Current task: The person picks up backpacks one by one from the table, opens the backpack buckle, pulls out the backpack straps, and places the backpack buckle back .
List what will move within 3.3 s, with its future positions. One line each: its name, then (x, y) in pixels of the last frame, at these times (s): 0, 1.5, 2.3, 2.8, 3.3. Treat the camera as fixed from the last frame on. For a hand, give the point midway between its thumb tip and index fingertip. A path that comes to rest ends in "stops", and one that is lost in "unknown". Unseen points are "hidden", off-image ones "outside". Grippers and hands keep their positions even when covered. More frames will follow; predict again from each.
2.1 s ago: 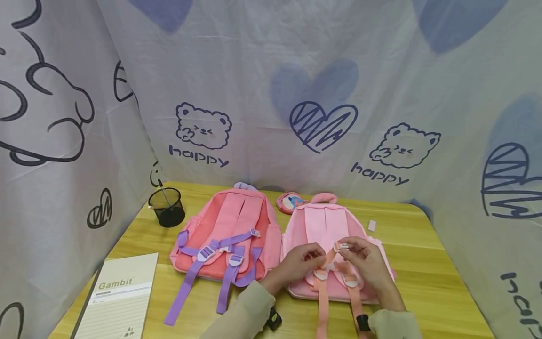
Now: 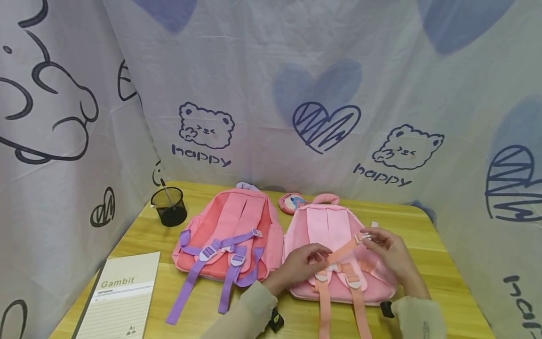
left hand: (326, 254) (325, 256) (325, 256) (318, 239) (250, 199)
right hand: (356, 231) (355, 241) (356, 240) (358, 236) (380, 220)

